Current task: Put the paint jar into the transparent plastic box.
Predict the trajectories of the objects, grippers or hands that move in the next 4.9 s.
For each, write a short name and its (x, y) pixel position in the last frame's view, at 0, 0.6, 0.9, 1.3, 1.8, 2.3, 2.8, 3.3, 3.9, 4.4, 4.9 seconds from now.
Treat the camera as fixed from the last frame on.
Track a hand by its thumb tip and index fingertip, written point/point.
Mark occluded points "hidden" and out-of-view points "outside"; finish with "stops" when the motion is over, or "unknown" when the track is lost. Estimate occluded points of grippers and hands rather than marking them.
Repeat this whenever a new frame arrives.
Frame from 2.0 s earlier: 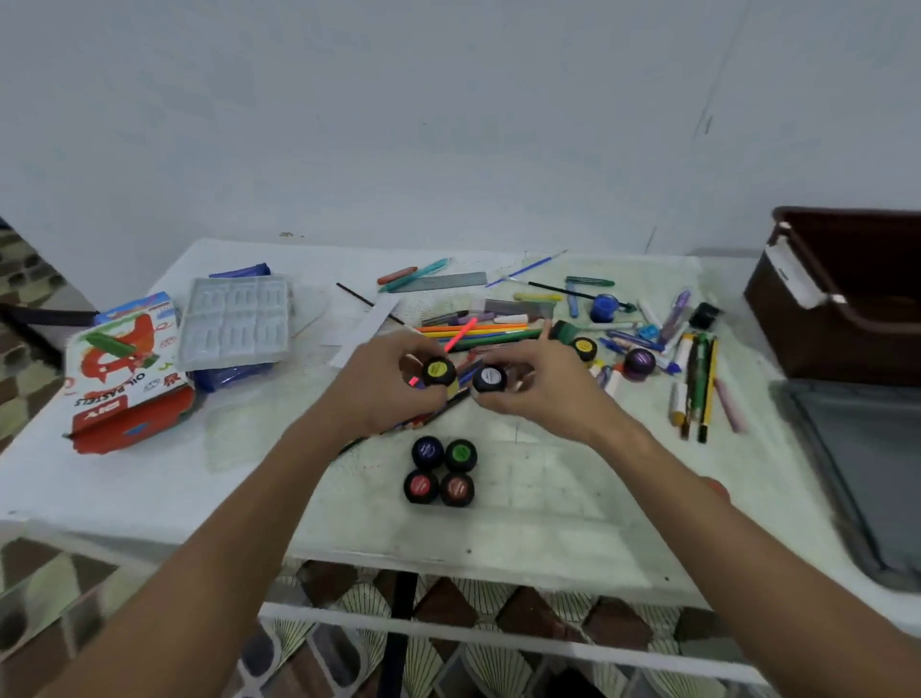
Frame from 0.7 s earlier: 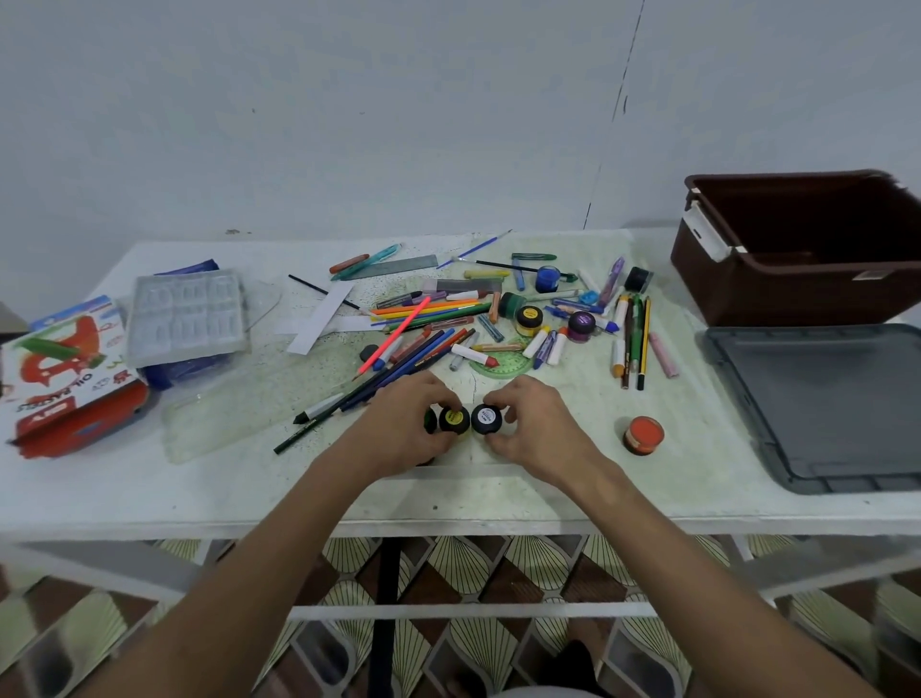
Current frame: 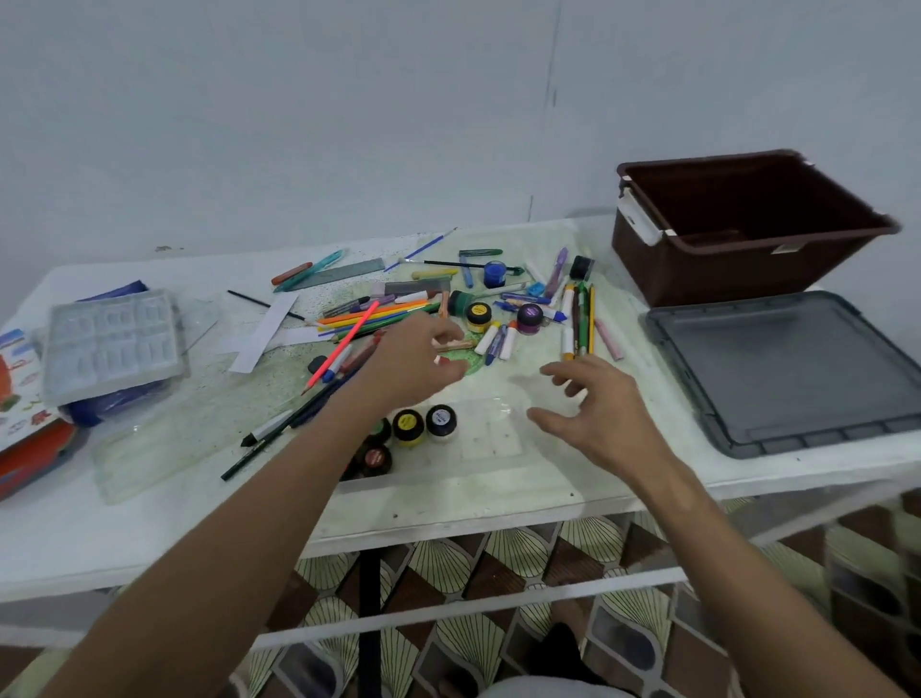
purple paint jar: (530, 317) (528, 317) (529, 316) (425, 401) (408, 444) (411, 453) stops
orange paint jar: (593, 417) (591, 419) (582, 395) (478, 420) (445, 441) (445, 447) stops
teal green paint jar: (459, 304) (459, 304) (459, 304) (459, 304) (459, 304) (459, 304) (459, 304) (459, 301) (454, 288) (460, 387) (470, 413)
golden yellow paint jar: (479, 315) (479, 315) (479, 315) (479, 315) (479, 315) (479, 315) (479, 315) (479, 309) (488, 301) (508, 389) (504, 409)
left hand: (467, 360)/(463, 337) (543, 327)/(532, 301) (537, 331)/(532, 303) (441, 424)/(432, 389) (425, 468)/(409, 433) (423, 478)/(401, 421) (427, 379)/(416, 360) (454, 315)/(447, 282) (452, 306)/(446, 285) (472, 402)/(467, 379) (486, 423)/(471, 396)
right hand: (528, 412)/(537, 369) (582, 441)/(587, 407) (580, 419)/(575, 384) (471, 440)/(470, 403) (438, 470)/(434, 419) (436, 473)/(439, 425) (478, 382)/(483, 359) (474, 322)/(479, 298) (480, 316)/(482, 298) (498, 409)/(499, 373) (497, 429)/(497, 388)

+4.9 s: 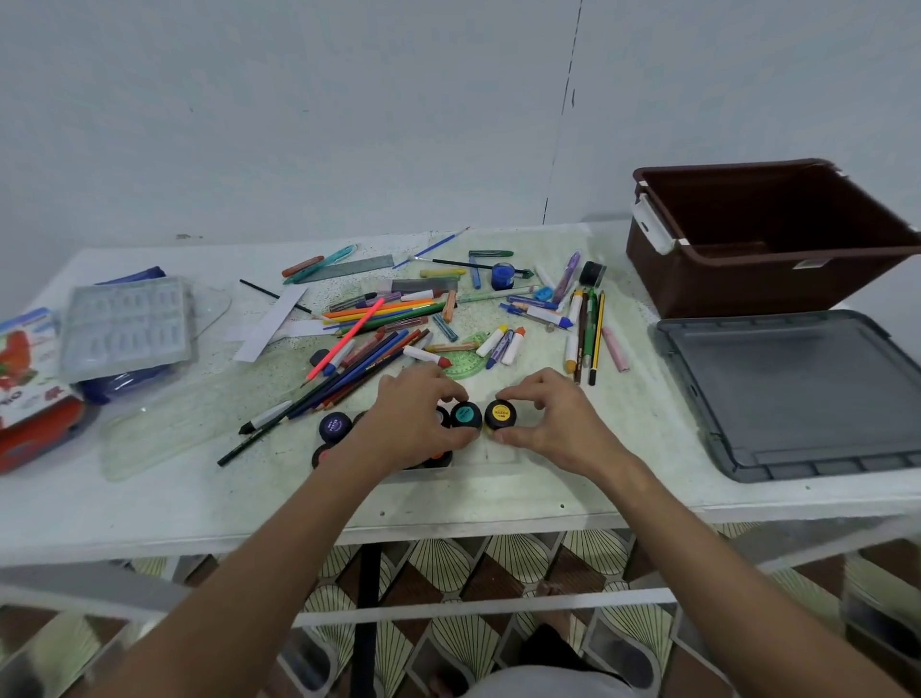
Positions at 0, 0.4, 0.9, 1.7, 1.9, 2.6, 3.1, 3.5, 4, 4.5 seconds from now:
blue paint jar: (502, 276) (502, 276) (502, 276) (502, 276) (502, 276) (503, 270) (484, 288) (469, 402) (471, 438) (468, 442)
black paint jar: (591, 273) (591, 273) (591, 273) (591, 273) (591, 273) (595, 270) (552, 292) (516, 409) (513, 438) (505, 443)
left hand: (479, 427)/(468, 399) (477, 429)/(466, 401) (470, 430)/(473, 402) (475, 429)/(473, 400) (484, 376)/(478, 359) (521, 274)/(508, 259) (496, 301)/(498, 277) (477, 424)/(479, 396) (490, 459)/(484, 427) (490, 464)/(477, 422)
right hand: (490, 434)/(494, 393) (498, 433)/(494, 394) (498, 433)/(482, 400) (489, 435)/(494, 395) (509, 383)/(516, 358) (584, 281)/(588, 264) (537, 304)/(547, 275) (508, 425)/(515, 394) (511, 459)/(511, 419) (508, 458)/(501, 425)

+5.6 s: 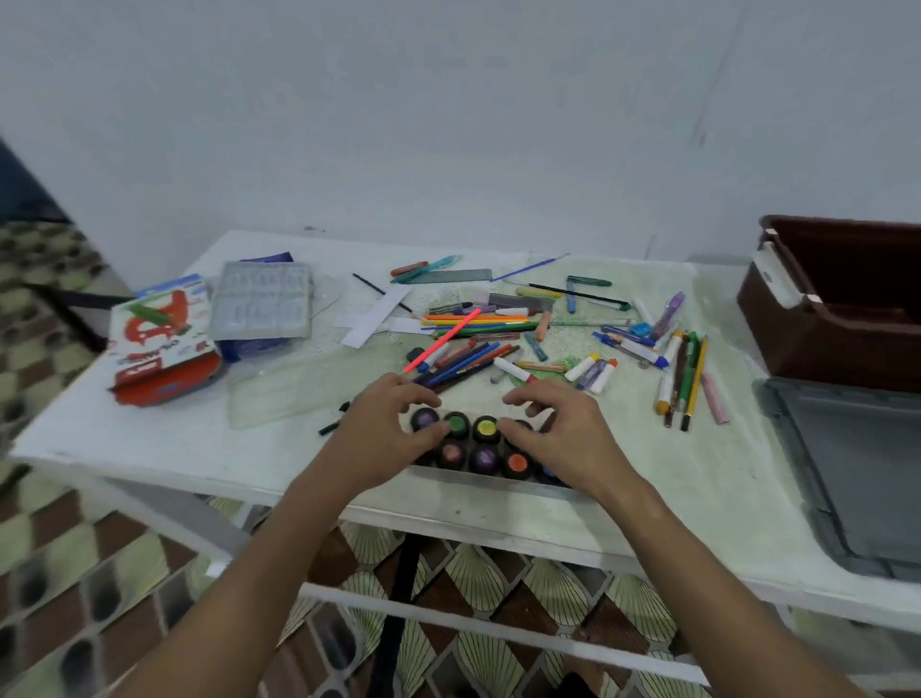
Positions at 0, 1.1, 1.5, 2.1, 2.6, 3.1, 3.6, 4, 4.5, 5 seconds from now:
lemon yellow paint jar: (486, 429) (486, 429) (486, 429) (486, 429) (486, 429) (486, 429) (486, 429) (486, 429) (488, 425) (586, 351)
white paint jar: (521, 432) (521, 432) (521, 432) (521, 432) (521, 432) (521, 432) (521, 432) (521, 432) (521, 429) (626, 354)
purple paint jar: (485, 459) (485, 459) (485, 459) (485, 459) (485, 459) (485, 459) (485, 459) (485, 459) (485, 456) (591, 383)
orange paint jar: (517, 463) (517, 463) (517, 463) (517, 463) (517, 463) (517, 463) (517, 463) (517, 463) (518, 461) (631, 387)
teal green paint jar: (553, 436) (553, 436) (553, 436) (553, 436) (553, 436) (553, 436) (553, 436) (553, 436) (553, 434) (665, 358)
golden yellow paint jar: (586, 441) (586, 441) (586, 441) (586, 441) (586, 441) (586, 441) (586, 441) (586, 441) (586, 439) (715, 361)
blue paint jar: (547, 472) (547, 472) (547, 472) (547, 472) (547, 472) (547, 472) (547, 472) (547, 472) (552, 465) (686, 388)
black paint jar: hidden hidden (588, 474) (588, 474) (588, 474) hidden hidden hidden (587, 472) (731, 392)
transparent plastic paint box: (497, 461) (497, 461) (497, 461) (497, 461) (497, 461) (497, 461) (497, 461) (497, 461) (503, 455) (610, 377)
transparent paint box lid: (309, 383) (307, 362) (420, 361) (506, 445) (503, 446) (502, 446) (503, 446) (501, 446) (503, 443) (624, 366)
left hand: (448, 425)/(442, 405) (253, 405)/(222, 398) (351, 398)/(321, 355) (435, 466)/(418, 405) (433, 472)/(408, 419) (442, 450)/(412, 414) (419, 444)/(399, 422) (417, 445)/(405, 419) (434, 479)/(409, 393) (528, 415)/(523, 331)
right hand: (499, 422)/(502, 402) (365, 369)/(392, 321) (477, 384)/(509, 328) (570, 496)/(616, 432) (569, 490)/(609, 429) (577, 468)/(603, 427) (589, 472)/(624, 435) (587, 474)/(628, 439) (568, 502)/(601, 418) (715, 432)/(707, 347)

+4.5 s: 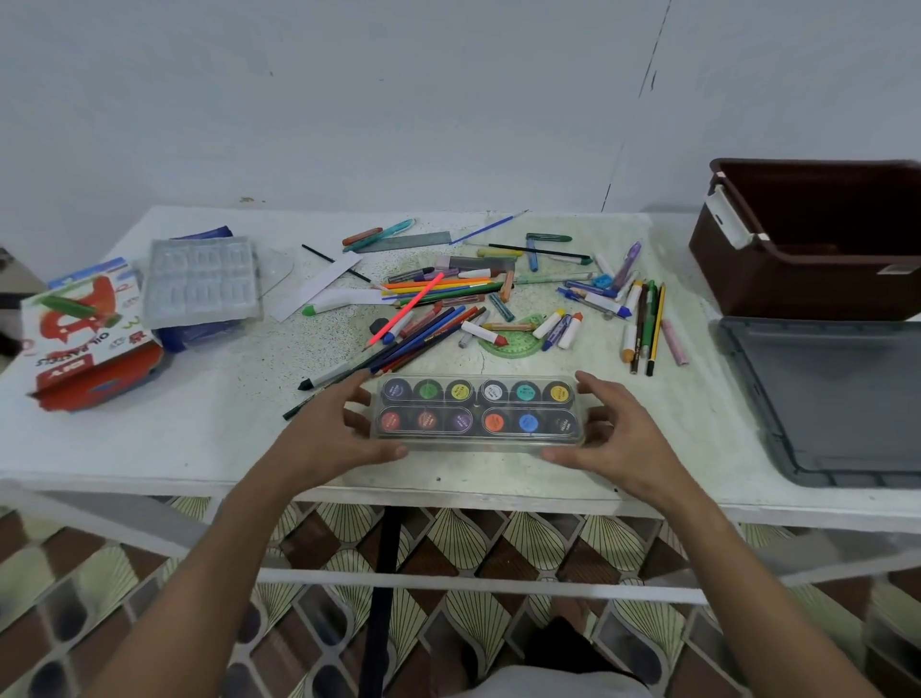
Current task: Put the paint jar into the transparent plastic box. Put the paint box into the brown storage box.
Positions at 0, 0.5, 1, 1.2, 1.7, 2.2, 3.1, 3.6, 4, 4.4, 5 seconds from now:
lemon yellow paint jar: (460, 390) (551, 306) (856, 132) (845, 162) (784, 199) (765, 226) stops
white paint jar: (494, 390) (591, 305) (898, 132) (882, 159) (814, 199) (792, 226) stops
purple paint jar: (460, 420) (561, 336) (882, 152) (873, 176) (808, 213) (787, 237) (791, 242) (802, 239) hidden hidden hidden
orange paint jar: (494, 422) (597, 337) (914, 156) (897, 179) (827, 217) (804, 241) stops
teal green paint jar: (525, 391) (629, 305) outside (915, 160) (842, 198) (818, 227) stops
golden yellow paint jar: (558, 393) (667, 306) outside outside (875, 198) (849, 226) hidden hidden (840, 231) stops
blue paint jar: (528, 422) (639, 337) outside outside (860, 215) (835, 240) (837, 245) (833, 245) stops
black paint jar: (563, 425) (696, 331) outside outside outside outside hidden hidden outside hidden hidden
transparent plastic paint box: (478, 417) (570, 331) (869, 165) (858, 188) (796, 222) (775, 246) (778, 251) (791, 241) (809, 241) stops
transparent paint box lid: (478, 406) (567, 324) (862, 152) (852, 177) (792, 213) (772, 237) (776, 243) (789, 235) (809, 236) stops
left hand: (412, 449)/(376, 366) (502, 374)/(489, 290) (835, 178)/(781, 121) (838, 195)/(787, 154) (784, 225)/(735, 186) (765, 252)/(716, 211) (744, 252)/(729, 225) (767, 224)/(752, 205) (603, 212)/(587, 201) (263, 286)/(254, 276) (165, 295)/(151, 298)
right hand: (546, 455)/(571, 371) (682, 371)/(668, 291) outside outside (906, 232)/(876, 186) (875, 256)/(850, 215) (869, 252)/(864, 224) (840, 229)/(847, 216) (646, 211)/(638, 204) (323, 275)/(321, 269) (236, 301)/(260, 282)

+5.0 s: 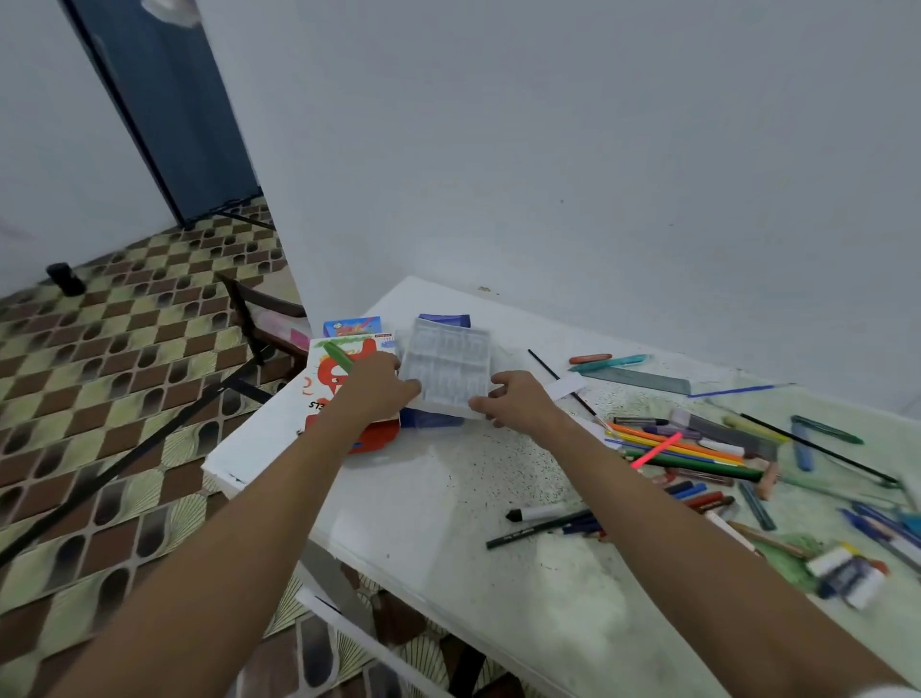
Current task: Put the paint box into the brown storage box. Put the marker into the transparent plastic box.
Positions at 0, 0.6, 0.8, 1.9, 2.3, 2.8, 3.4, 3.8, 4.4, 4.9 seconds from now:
whitish ridged plastic tray: (448, 367) (520, 366) stops
transparent plastic marker box: (443, 368) (422, 377) (425, 377) (810, 415) (818, 618) (795, 673) (814, 672) stops
white marker with red tip: (733, 538) (733, 538) (733, 538) (733, 538) (733, 538) (733, 538) (734, 539) (727, 531) (723, 547) (704, 618)
white marker with yellow tip: (830, 560) (830, 560) (830, 560) (830, 560) (830, 560) (830, 560) (828, 559) (816, 546) (822, 551) (716, 625)
left hand: (419, 379)/(403, 374) (413, 372)/(404, 367) (415, 374)/(400, 380) (721, 371)/(719, 368) (716, 565)/(705, 524) (708, 619)/(672, 569) (725, 531)/(725, 526) (727, 536)/(715, 523) (722, 546)/(706, 535) (705, 629)/(695, 613)
right hand: (472, 401)/(491, 383) (518, 386)/(537, 367) (473, 403)/(492, 414) (806, 475)/(913, 381) outside outside/(911, 655) (805, 578)/(845, 561) (811, 576)/(824, 528) (838, 579)/(834, 558) (743, 644)/(731, 630)

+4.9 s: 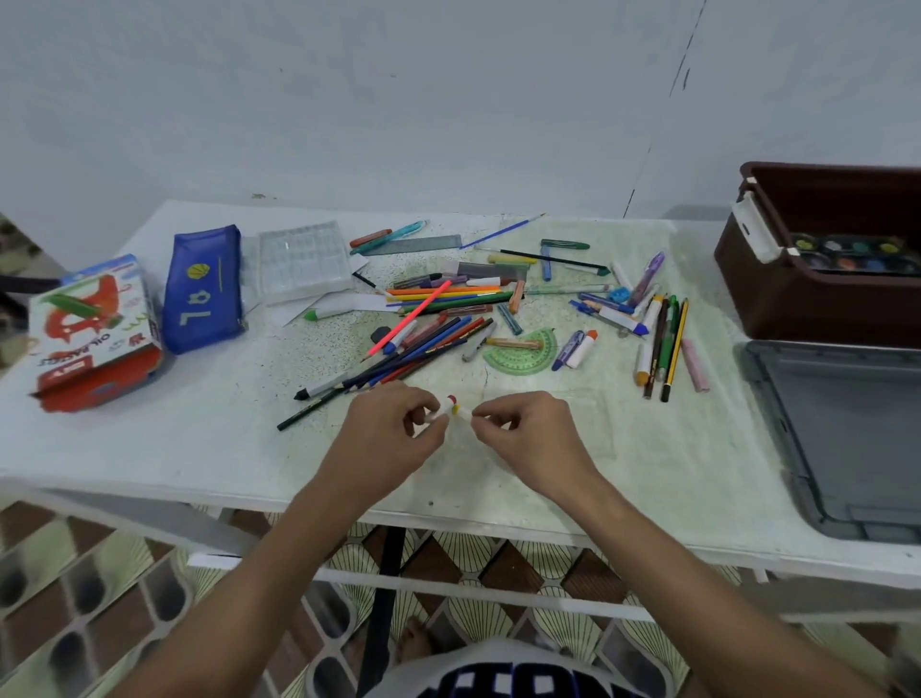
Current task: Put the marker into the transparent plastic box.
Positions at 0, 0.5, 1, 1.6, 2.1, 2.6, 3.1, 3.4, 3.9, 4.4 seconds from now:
white marker with red tip: (443, 409) (450, 410) (457, 407) (456, 407) (457, 403) (474, 404) stops
white marker with yellow tip: (465, 413) (473, 405) (471, 406) (467, 407) (470, 405) (479, 392) stops
white marker with orange tip: (581, 348) (581, 348) (581, 348) (581, 348) (581, 348) (581, 348) (584, 346) (582, 339) (484, 387) (479, 402)
white marker with blue tip: (623, 319) (623, 319) (623, 319) (623, 319) (623, 319) (623, 319) (625, 318) (630, 319) (523, 388) (494, 410)
left hand: (447, 416)/(441, 409) (463, 421)/(452, 411) (454, 411)/(457, 390) (460, 418)/(466, 392) (460, 417)/(466, 394) (527, 347)/(523, 334) (593, 361)/(571, 352) (577, 345)/(564, 346) (480, 391)/(474, 389) (485, 411)/(478, 409)
right hand: (477, 416)/(473, 411) (478, 409)/(479, 420) (476, 410)/(467, 397) (469, 413)/(465, 388) (465, 413)/(462, 381) (622, 336)/(621, 324) (632, 336)/(637, 326) (636, 322)/(639, 319) (512, 383)/(515, 368) (502, 382)/(501, 393)

